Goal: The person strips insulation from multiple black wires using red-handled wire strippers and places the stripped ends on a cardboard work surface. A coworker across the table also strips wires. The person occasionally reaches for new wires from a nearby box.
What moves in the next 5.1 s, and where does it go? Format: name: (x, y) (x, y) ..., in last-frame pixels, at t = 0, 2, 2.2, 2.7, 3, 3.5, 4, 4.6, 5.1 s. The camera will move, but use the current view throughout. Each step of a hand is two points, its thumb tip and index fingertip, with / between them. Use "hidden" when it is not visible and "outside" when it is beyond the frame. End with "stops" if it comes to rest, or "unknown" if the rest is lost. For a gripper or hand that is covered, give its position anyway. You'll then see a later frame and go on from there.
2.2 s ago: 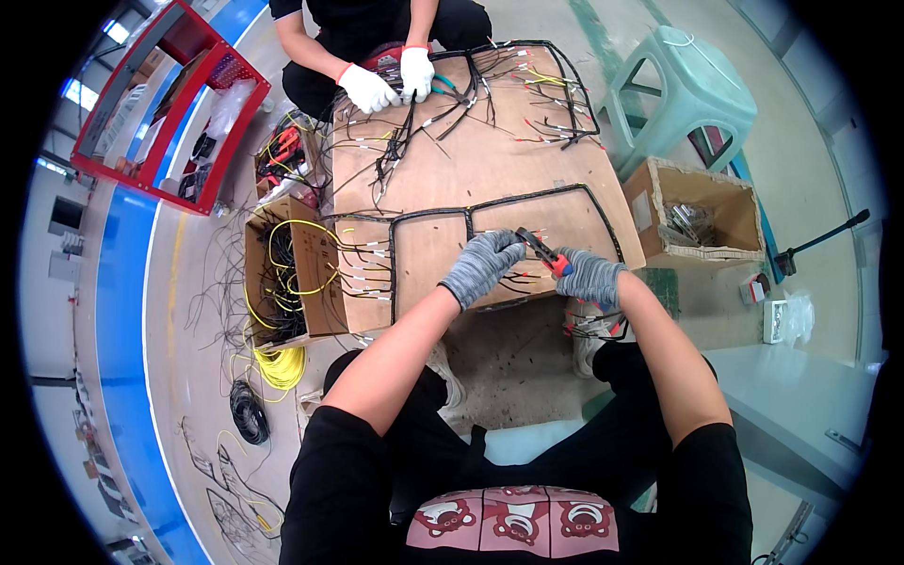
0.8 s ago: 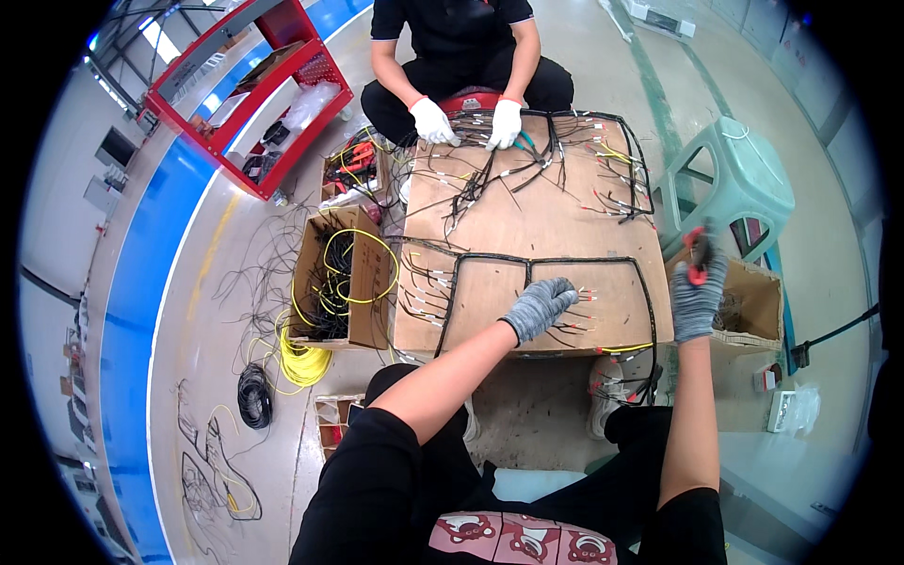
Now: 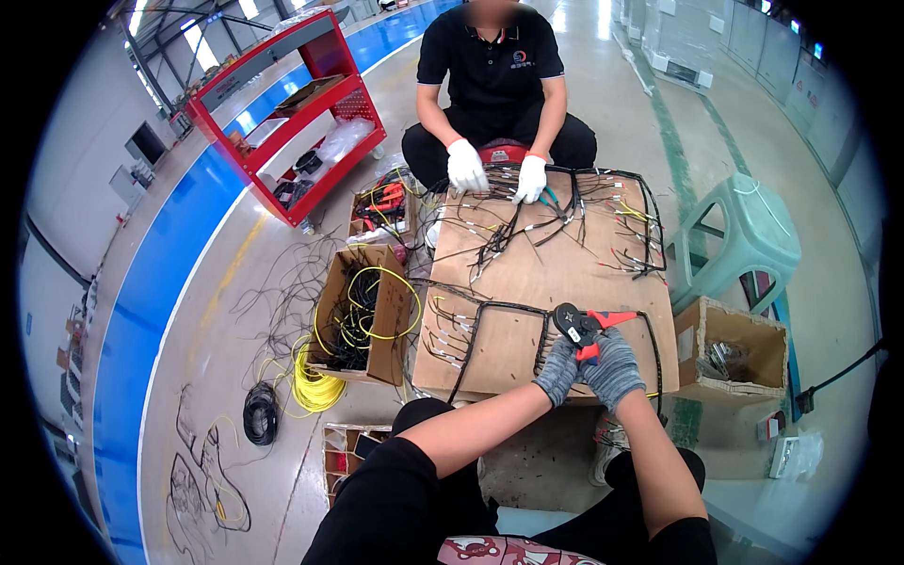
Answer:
red-handled crimping pliers: (585, 331) (643, 319) (649, 325) (617, 343) (618, 338) (620, 334) (610, 336) (603, 341) (602, 335)
left hand: (573, 328)/(582, 325) (605, 338)/(605, 337) (591, 358)/(592, 355) (582, 372)/(578, 367) (583, 367)/(578, 365) stops
right hand: (583, 355)/(590, 334) (618, 340)/(616, 337) (622, 350)/(624, 350) (608, 368)/(617, 364) (606, 361)/(617, 357) (607, 359)/(618, 354) (602, 360)/(613, 355) (598, 364)/(607, 357) (592, 361)/(598, 359)

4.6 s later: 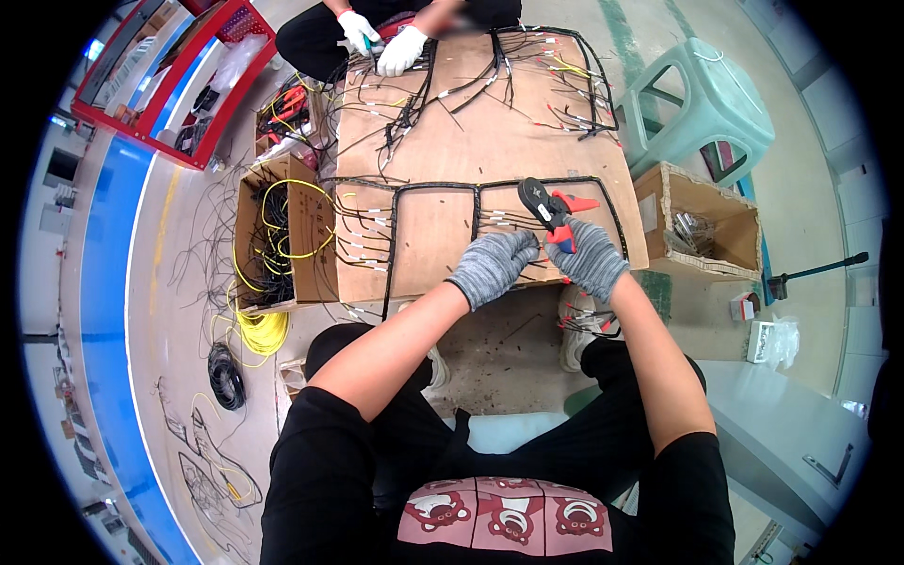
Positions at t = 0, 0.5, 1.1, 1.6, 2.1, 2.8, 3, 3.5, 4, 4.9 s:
red-handled crimping pliers: (552, 215) (550, 208) (552, 211) (548, 209) (633, 187) (608, 213) (602, 219) (580, 221) (565, 237) (562, 234)
left hand: (533, 251)/(529, 247) (533, 245)/(527, 241) (534, 247)/(530, 247) (535, 243)/(528, 238) (528, 230)/(524, 234) (525, 219)/(522, 220) (523, 216)/(521, 217) (532, 223)/(526, 231) (536, 227)/(530, 228) (538, 228)/(533, 220)
right hand: (549, 244)/(560, 234) (541, 241)/(549, 237) (551, 239)/(560, 228) (545, 237)/(554, 230) (612, 212)/(639, 190) (609, 240)/(612, 221) (594, 247)/(593, 227) (578, 255)/(580, 229) (573, 270)/(571, 246) (576, 253)/(578, 232)

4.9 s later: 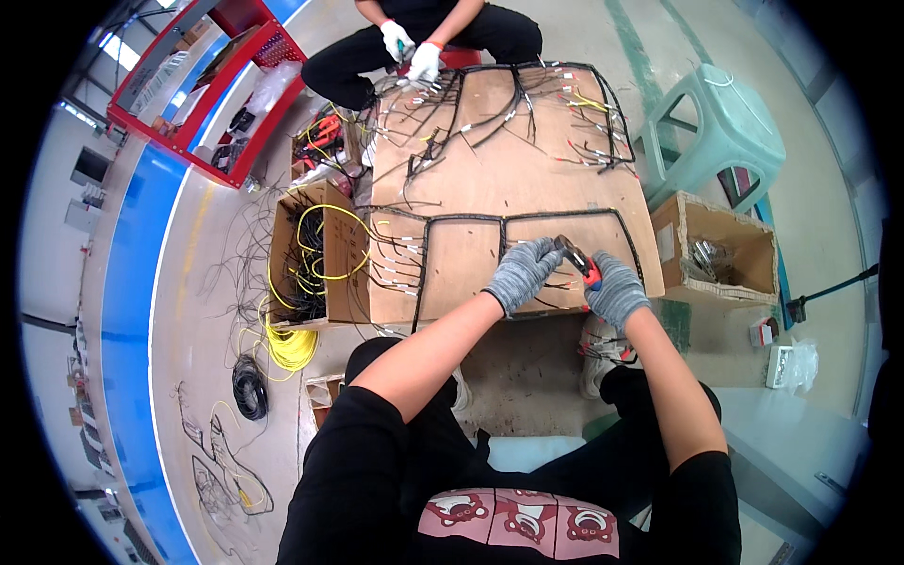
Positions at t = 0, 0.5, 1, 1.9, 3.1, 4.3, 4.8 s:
red-handled crimping pliers: (581, 263) (666, 224) (555, 243) (634, 233) (602, 254) (595, 248) (581, 255)
left hand: (558, 257)/(554, 250) (532, 222)/(559, 244) (543, 219)/(562, 240) (563, 302)/(559, 297) (555, 272)/(550, 272) (558, 276)/(553, 273) (560, 278)/(551, 276)
right hand: (594, 281)/(596, 262) (662, 215)/(653, 219) (557, 270)/(569, 254) (614, 256)/(616, 253) (585, 270)/(583, 268) (578, 268)/(578, 264) (568, 277)/(575, 276)

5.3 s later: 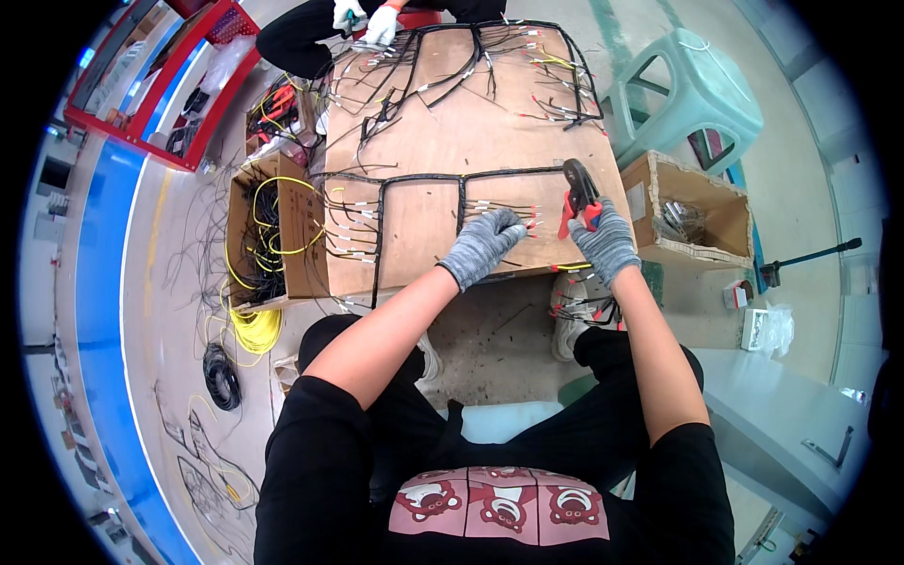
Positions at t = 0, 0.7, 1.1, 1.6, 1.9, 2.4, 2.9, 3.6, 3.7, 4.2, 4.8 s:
red-handled crimping pliers: (582, 199) (577, 206) (556, 236) (555, 237) (554, 238) (555, 239) (551, 240) (664, 173) (727, 180) (545, 274) (533, 323)
left hand: (524, 230)/(517, 231) (520, 218)/(513, 222) (530, 223)/(521, 225) (527, 226)/(518, 226) (527, 225)/(520, 223) (527, 224)/(522, 223) (529, 224)/(523, 223) (518, 205)/(520, 205) (505, 197)/(516, 203) (458, 251)/(509, 249) (513, 307)/(527, 306)
right hand: (575, 219)/(591, 203) (567, 236)/(565, 224) (553, 267)/(557, 260) (556, 272)/(560, 258) (557, 272)/(560, 253) (560, 273)/(562, 253) (559, 271)/(563, 250) (662, 191)/(675, 162) (694, 191)/(709, 173) (517, 302)/(532, 276) (532, 353)/(541, 325)

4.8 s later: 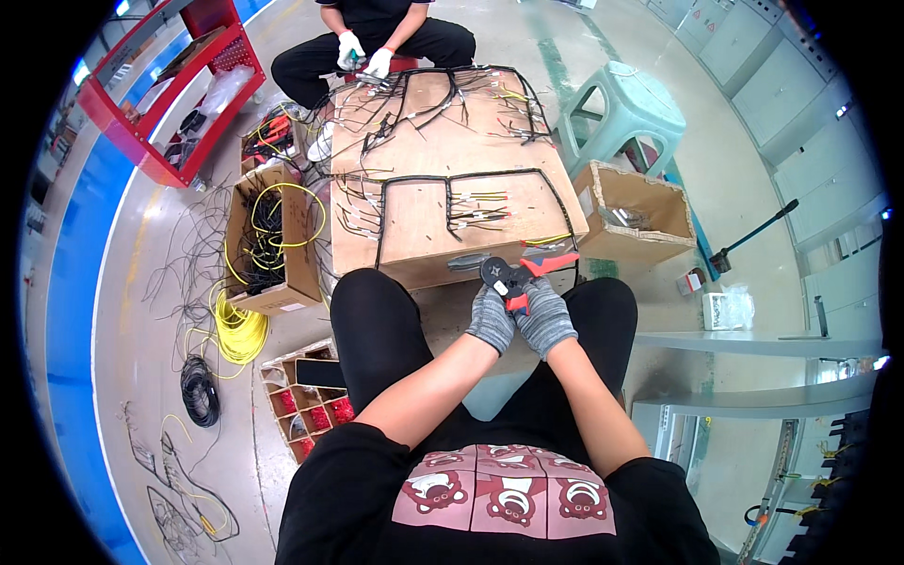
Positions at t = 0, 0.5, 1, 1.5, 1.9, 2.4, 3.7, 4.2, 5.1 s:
red-handled crimping pliers: (513, 280) (533, 278) (525, 253) (512, 257) (514, 258) (552, 232) (541, 213) (532, 215) (542, 205)
left hand: (495, 270)/(506, 268) (519, 268)/(525, 265) (506, 259)/(511, 254) (497, 265)/(503, 258) (505, 263)/(509, 256) (492, 235)/(497, 234) (500, 232)/(497, 231) (503, 234)/(499, 234) (496, 226)/(488, 226)
right hand: (516, 305)/(520, 282) (533, 307)/(537, 280) (517, 274)/(525, 263) (506, 280)/(516, 270) (511, 275)/(517, 270) (532, 244)/(534, 246) (524, 225)/(525, 225) (517, 228)/(518, 231) (537, 218)/(551, 212)

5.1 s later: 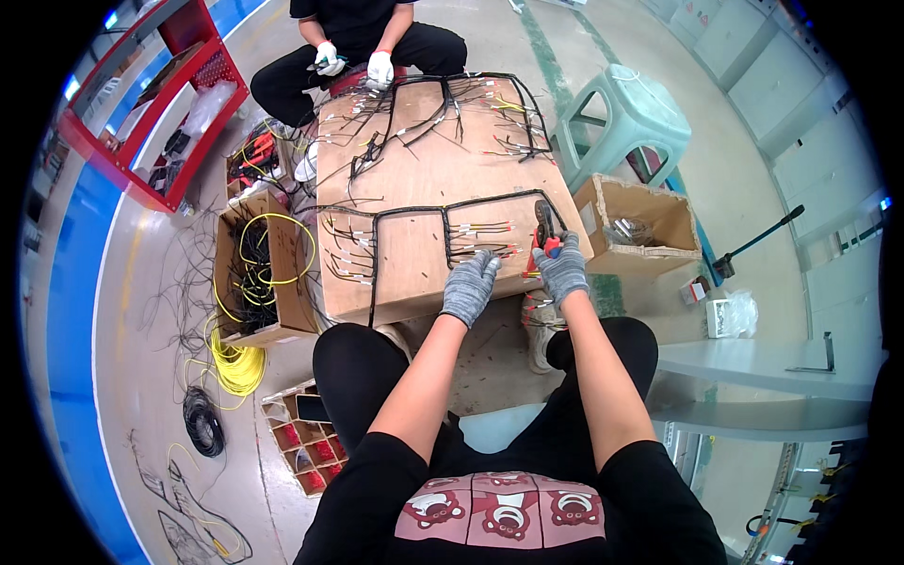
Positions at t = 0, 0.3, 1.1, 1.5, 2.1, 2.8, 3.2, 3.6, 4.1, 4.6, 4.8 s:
red-handled crimping pliers: (545, 234) (540, 233) (529, 272) (522, 273) (520, 271) (606, 249) (607, 244) (433, 231) (437, 218) (401, 167) (401, 182)
handful of red wire terminals: hidden hidden hidden hidden hidden hidden (437, 257) (405, 265) (408, 258) hidden hidden
black wire harness: (446, 226) (450, 227) (446, 227) (441, 231) (439, 233) (442, 236) (400, 231) stops
left hand: (496, 261)/(487, 259) (495, 255)/(486, 253) (494, 254)/(485, 253) (497, 261)/(486, 256) (497, 258)/(488, 258) (490, 259)/(488, 252) (413, 239)/(432, 224) (369, 254)/(392, 225) (376, 242)/(389, 224) (349, 245)/(349, 241) (368, 238)/(370, 238)
right hand: (540, 249)/(554, 241) (534, 251)/(543, 238) (522, 300)/(525, 285) (521, 300)/(523, 286) (525, 299)/(533, 285) (597, 253)/(608, 229) (564, 249)/(565, 231) (417, 274)/(425, 248) (420, 249)/(425, 221) (382, 193)/(385, 194) (390, 205)/(392, 204)

